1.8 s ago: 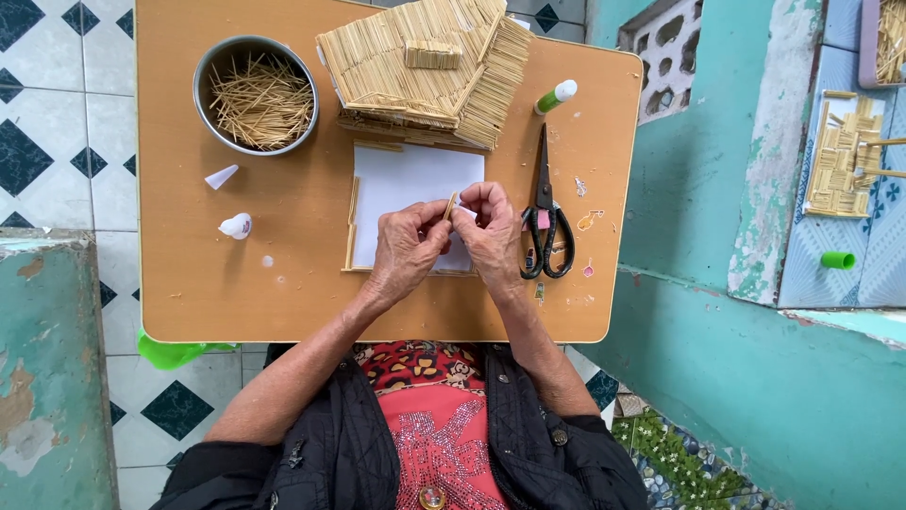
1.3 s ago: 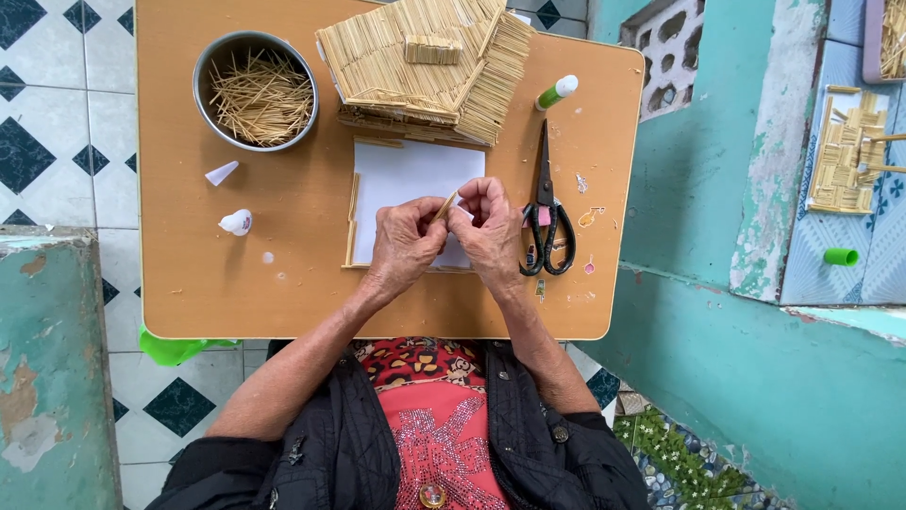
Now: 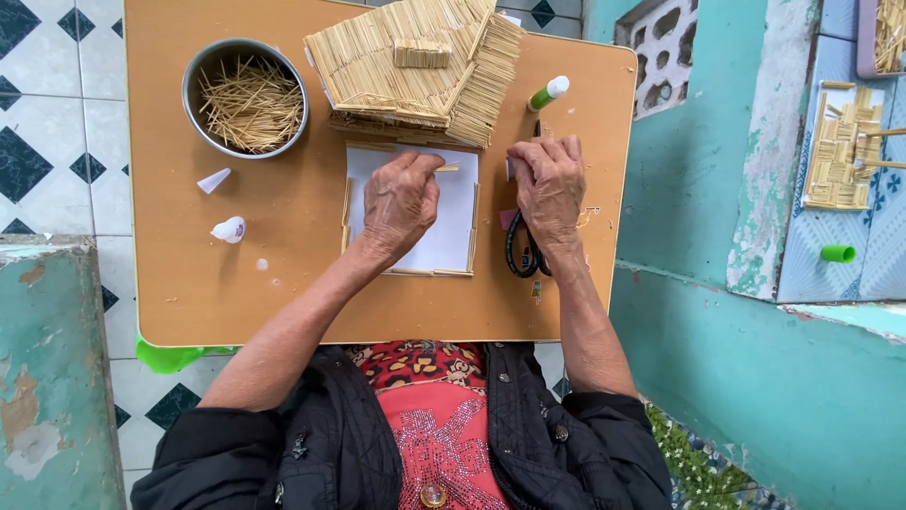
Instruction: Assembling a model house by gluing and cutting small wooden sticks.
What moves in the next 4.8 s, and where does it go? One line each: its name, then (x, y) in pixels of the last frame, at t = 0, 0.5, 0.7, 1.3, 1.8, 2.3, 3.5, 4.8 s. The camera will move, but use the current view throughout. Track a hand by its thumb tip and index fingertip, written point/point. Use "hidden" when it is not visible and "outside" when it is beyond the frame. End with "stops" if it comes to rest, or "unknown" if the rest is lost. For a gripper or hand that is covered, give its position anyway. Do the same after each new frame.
left hand: (426, 175)/(440, 166) (443, 162)/(446, 159) (443, 160)/(445, 158) (443, 174)/(449, 156) (439, 163)/(444, 160) (440, 159)/(437, 163) stops
right hand: (513, 153)/(510, 153) (466, 172)/(469, 157) (453, 168)/(459, 157) (468, 165)/(469, 172) (471, 166)/(472, 170) (474, 171)/(476, 173) (485, 172)/(488, 167) (480, 168)/(480, 172)

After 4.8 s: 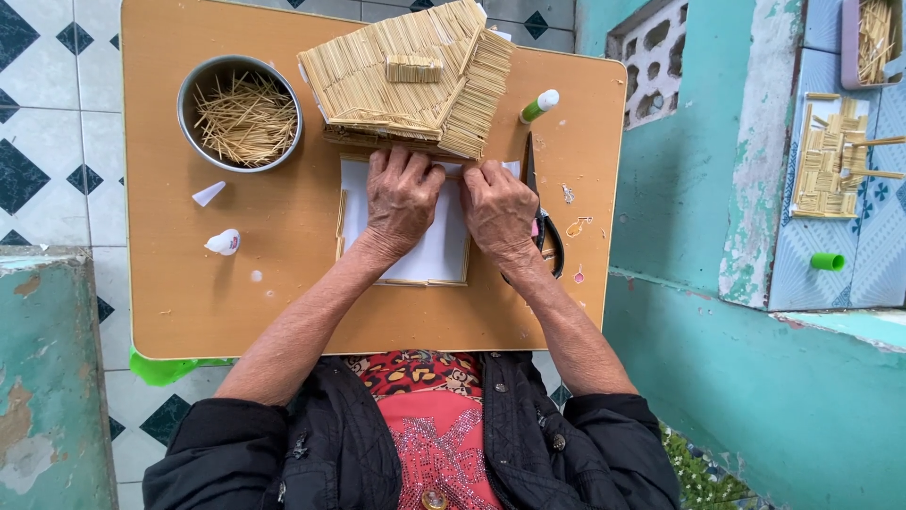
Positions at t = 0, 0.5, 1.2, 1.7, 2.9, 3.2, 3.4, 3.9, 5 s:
left hand: (437, 168)/(434, 177) (435, 172)/(434, 173) (426, 173)/(429, 170) (413, 181)/(409, 184) (430, 171)/(427, 171) (427, 170)/(426, 169) (426, 172)/(424, 170) (421, 173)/(418, 176) (434, 177)/(433, 162)
right hand: (474, 179)/(473, 182) (471, 179)/(465, 180) (467, 180)/(467, 180) (461, 175)/(466, 180) (467, 181)/(470, 178) (490, 187)/(489, 180) (486, 184)/(487, 178) (479, 182)/(482, 181) (478, 176)/(478, 175)

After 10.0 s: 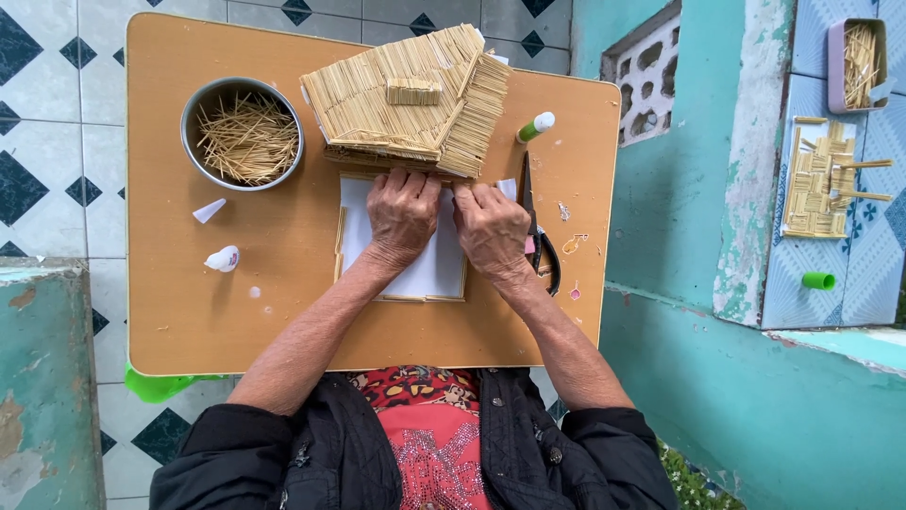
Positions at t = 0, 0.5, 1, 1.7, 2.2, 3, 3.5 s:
left hand: (434, 181)/(434, 178) (434, 180)/(434, 180) (435, 181)/(433, 181) (432, 181)/(434, 179) (429, 185)/(432, 181) (421, 191)/(420, 191) (427, 182)/(427, 182)

